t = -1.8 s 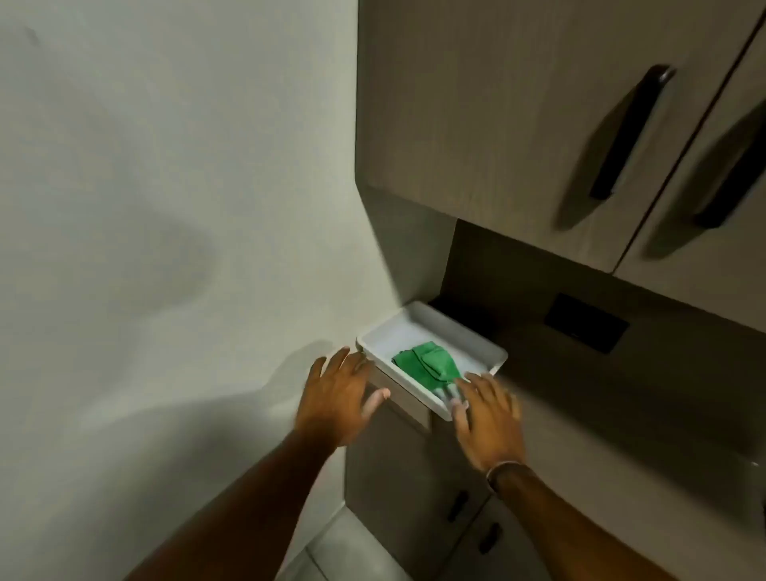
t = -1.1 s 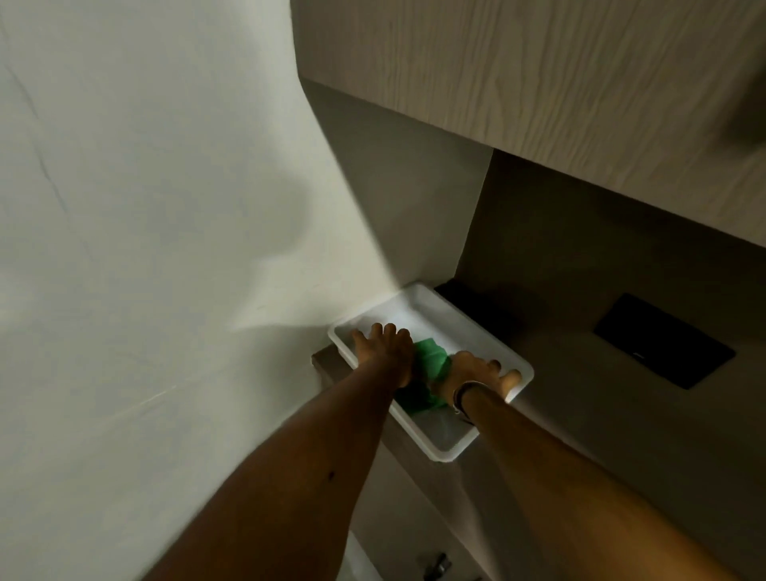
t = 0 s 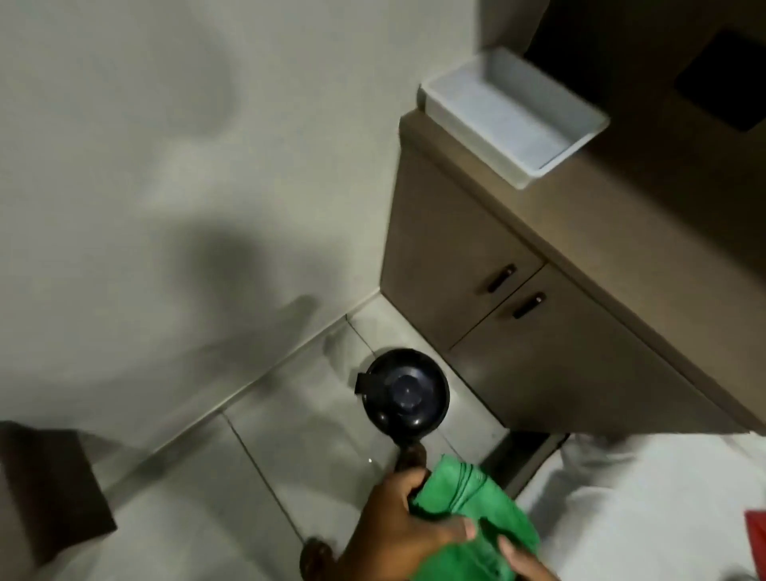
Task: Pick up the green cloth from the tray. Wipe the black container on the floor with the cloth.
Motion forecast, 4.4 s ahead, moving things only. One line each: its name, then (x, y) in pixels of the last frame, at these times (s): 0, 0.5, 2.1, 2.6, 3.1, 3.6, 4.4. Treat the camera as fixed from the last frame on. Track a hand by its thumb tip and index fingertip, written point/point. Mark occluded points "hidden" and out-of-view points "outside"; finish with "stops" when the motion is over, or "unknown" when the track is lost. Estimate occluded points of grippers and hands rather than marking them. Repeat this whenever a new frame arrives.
green cloth: (473, 521) (434, 438) (397, 361) (383, 371) (421, 361) (449, 427) (418, 388)
left hand: (477, 534)/(466, 492) (397, 462)/(364, 424) (402, 444)/(370, 382) stops

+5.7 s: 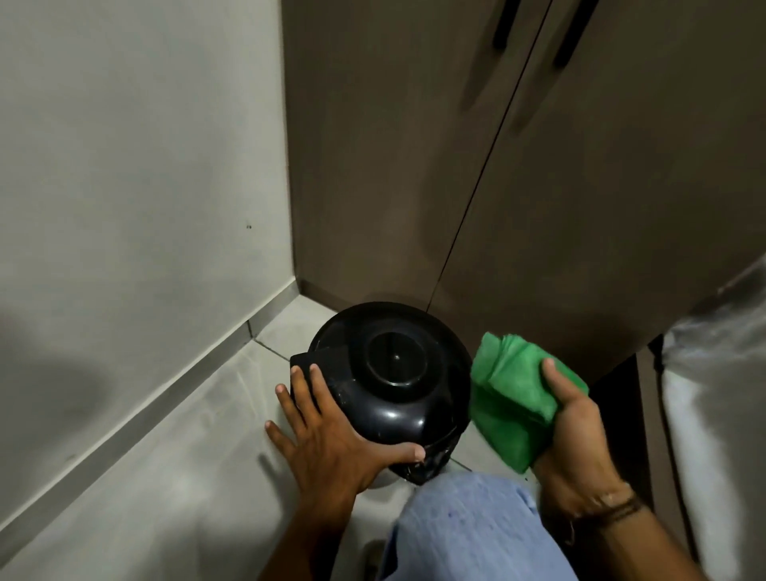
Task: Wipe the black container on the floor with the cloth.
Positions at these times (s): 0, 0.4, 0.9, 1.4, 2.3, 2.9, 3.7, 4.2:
green cloth: (519, 398) (409, 318) (351, 368) (444, 345) (355, 377) (442, 412) (381, 346) (393, 312)
left hand: (429, 447)/(310, 362) (417, 436)/(306, 350) (380, 418)/(300, 354) (417, 440)/(309, 354) (385, 423)/(305, 355) (408, 444)/(307, 354) stops
right hand: (535, 362)/(507, 351) (382, 320)/(392, 296) (322, 399)/(317, 356) (429, 347)/(435, 321) (333, 419)/(319, 378) (443, 463)/(409, 419) (350, 369)/(350, 328) (367, 319)/(372, 291)

